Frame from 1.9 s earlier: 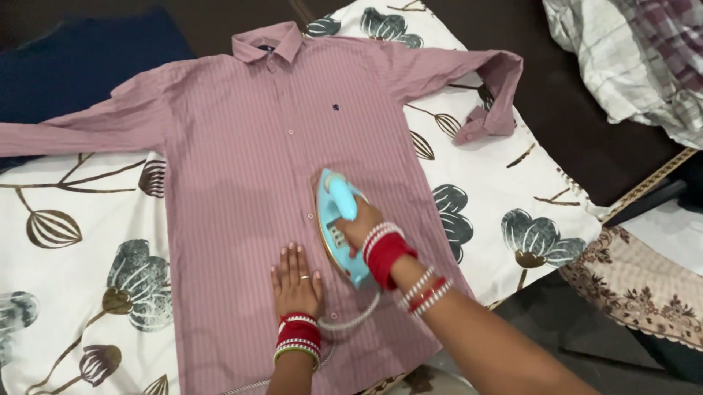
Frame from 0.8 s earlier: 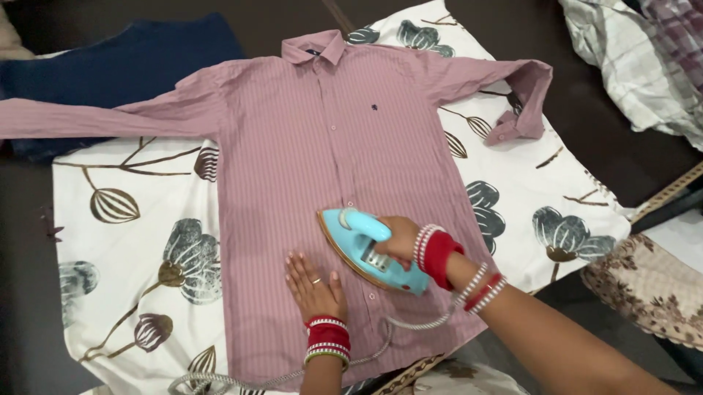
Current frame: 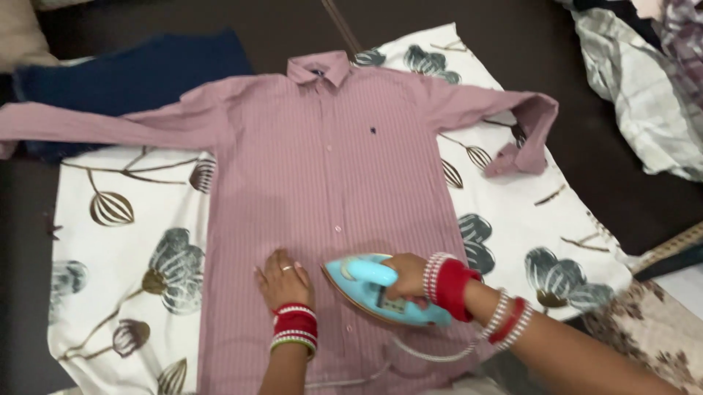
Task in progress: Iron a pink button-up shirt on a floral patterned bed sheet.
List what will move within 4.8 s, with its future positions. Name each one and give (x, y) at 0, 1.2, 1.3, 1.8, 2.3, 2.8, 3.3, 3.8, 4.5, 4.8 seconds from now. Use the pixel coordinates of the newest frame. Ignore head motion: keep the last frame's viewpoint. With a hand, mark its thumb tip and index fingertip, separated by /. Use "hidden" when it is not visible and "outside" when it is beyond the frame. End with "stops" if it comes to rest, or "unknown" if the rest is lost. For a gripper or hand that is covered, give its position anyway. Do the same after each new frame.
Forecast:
light blue clothes iron: (379, 290) (352, 203) (359, 206) (342, 145) (346, 146) (338, 112) (348, 118) (348, 122) (343, 107) (345, 109)
left hand: (297, 264)/(280, 252) (331, 236)/(320, 213) (330, 215)/(321, 191) (331, 215)/(322, 193) (325, 153)/(317, 137) (323, 156)/(311, 139) (328, 142)/(317, 129) (332, 77)/(319, 74) (317, 91)/(314, 79) (322, 119)/(320, 112)
right hand: (389, 296)/(383, 287) (356, 200)/(354, 193) (360, 204)/(360, 193) (342, 135)/(344, 130) (344, 138)/(348, 111) (336, 102)/(339, 76) (346, 107)/(351, 82) (348, 112)/(358, 88) (340, 98)/(346, 73) (341, 97)/(346, 73)

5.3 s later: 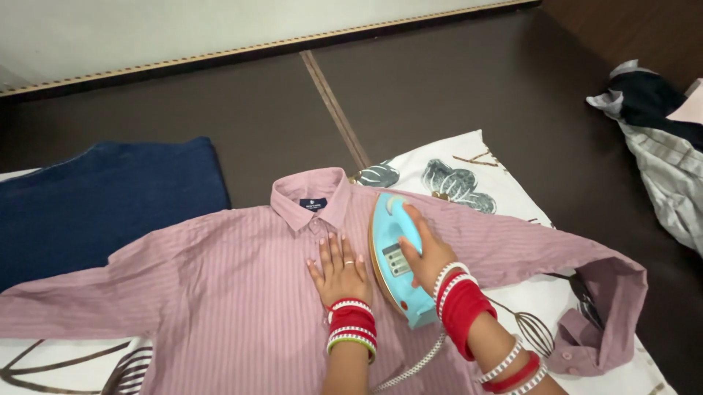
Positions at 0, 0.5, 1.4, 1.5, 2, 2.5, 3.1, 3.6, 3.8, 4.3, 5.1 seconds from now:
light blue clothes iron: (401, 257) (419, 259) (426, 242) (427, 232) (474, 362) (463, 339) (423, 387) outside outside (390, 389) (415, 317)
left hand: (358, 257)/(341, 236) (366, 256)/(339, 235) (369, 270)/(342, 243) (370, 273)/(344, 245) (371, 292)/(345, 263) (367, 343)/(340, 310) (344, 392)/(324, 358) outside/(317, 371) outside/(320, 371) (323, 375)/(317, 351) (366, 342)/(339, 313)
right hand: (399, 241)/(407, 205) (420, 243)/(433, 208) (427, 223)/(446, 189) (428, 215)/(445, 182) (466, 354)/(496, 310) (460, 325)/(488, 284) (422, 394)/(429, 326) outside/(415, 353) outside (390, 393)/(396, 323) (423, 319)/(432, 261)

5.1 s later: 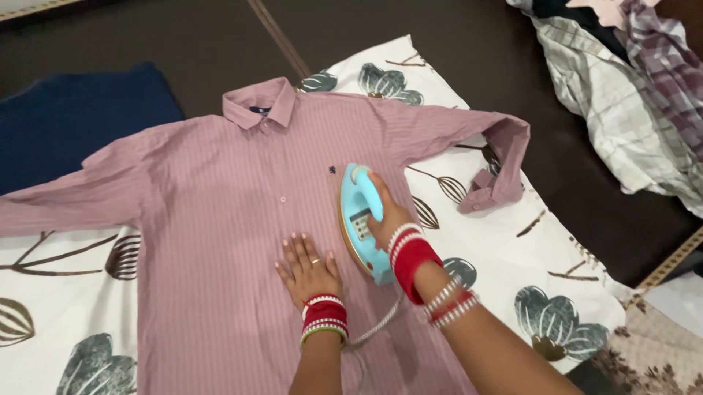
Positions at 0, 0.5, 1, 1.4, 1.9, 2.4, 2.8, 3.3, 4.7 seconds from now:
light blue clothes iron: (365, 221) (372, 207) (395, 203) (392, 190) (426, 346) (371, 267) (383, 352) (385, 372) outside
left hand: (329, 254)/(302, 234) (336, 251)/(321, 228) (341, 248)/(322, 227) (341, 253)/(322, 230) (350, 287)/(330, 260) (330, 356)/(314, 325) (336, 370)/(314, 337) (332, 393)/(310, 358) outside
right hand: (371, 221)/(375, 171) (379, 209)/(377, 162) (402, 206)/(407, 161) (397, 195)/(401, 146) (434, 374)/(425, 305) (357, 265)/(367, 209) (376, 365)/(386, 295) (375, 368)/(399, 305) outside

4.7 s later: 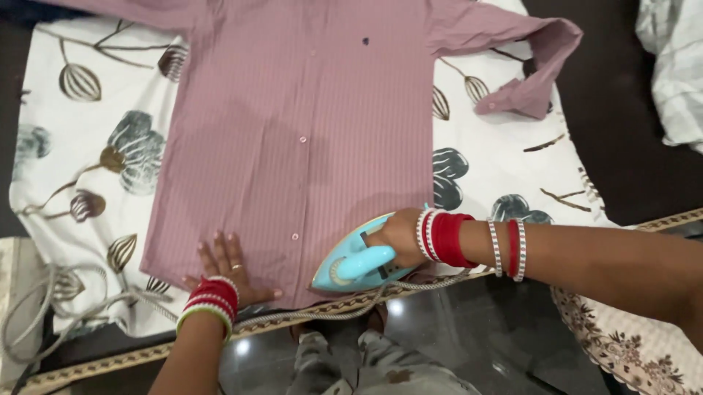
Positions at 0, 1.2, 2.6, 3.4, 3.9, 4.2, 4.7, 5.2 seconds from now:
light blue clothes iron: (362, 259) (351, 258) (191, 232) (173, 236) (201, 198) (214, 140) (230, 97) (241, 96)
left hand: (280, 296)/(231, 234) (267, 289)/(221, 232) (174, 240)/(175, 239) (71, 200)/(101, 199) (183, 163)/(193, 149) (186, 175)/(183, 153) (197, 164)/(187, 137) (203, 132)/(193, 109)
right hand: (392, 261)/(377, 250) (374, 256)/(361, 246) (194, 245)/(206, 226) (180, 253)/(186, 229) (188, 208)/(219, 185) (200, 139)/(237, 112) (215, 90)/(230, 54) (226, 96)/(240, 59)

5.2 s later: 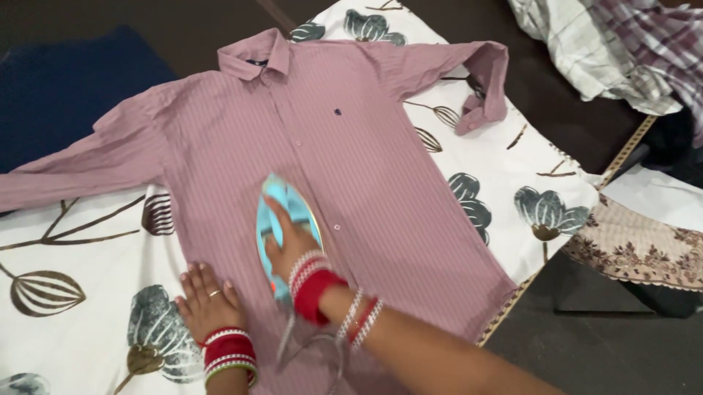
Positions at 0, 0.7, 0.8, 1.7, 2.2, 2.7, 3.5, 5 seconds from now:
light blue clothes iron: (288, 234) (248, 233) (245, 225) (208, 215) (222, 283) (220, 317) (270, 321) (268, 210)
left hand: (228, 283)/(201, 264) (175, 203)/(166, 203) (173, 206)/(166, 202) (104, 191)/(120, 197) (208, 348)/(187, 342) (201, 380)/(196, 366) (220, 327)/(201, 316) (236, 292)/(207, 273)
right hand: (270, 242)/(270, 197) (244, 246)/(219, 200) (241, 238)/(215, 194) (206, 225)/(170, 185) (225, 298)/(178, 256) (216, 330)/(179, 280) (268, 330)/(239, 284) (250, 204)/(280, 154)

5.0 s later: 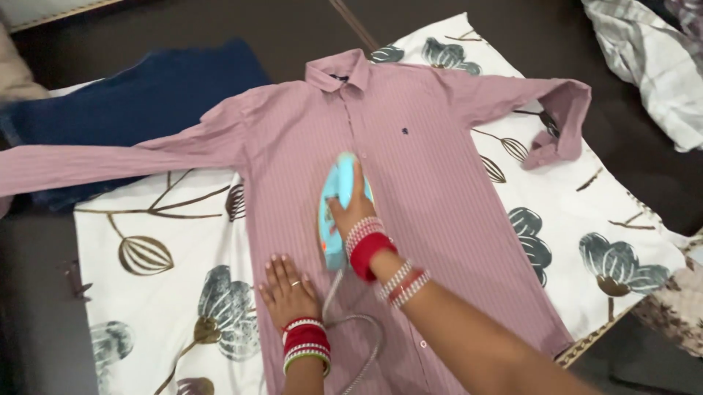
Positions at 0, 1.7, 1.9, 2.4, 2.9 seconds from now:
light blue clothes iron: (344, 208) (158, 240) (155, 251) (142, 271) (142, 271)
right hand: (331, 201)/(362, 162) (158, 322)/(152, 305) (168, 311)/(169, 302) (238, 325)/(215, 300) (511, 240)/(535, 224)

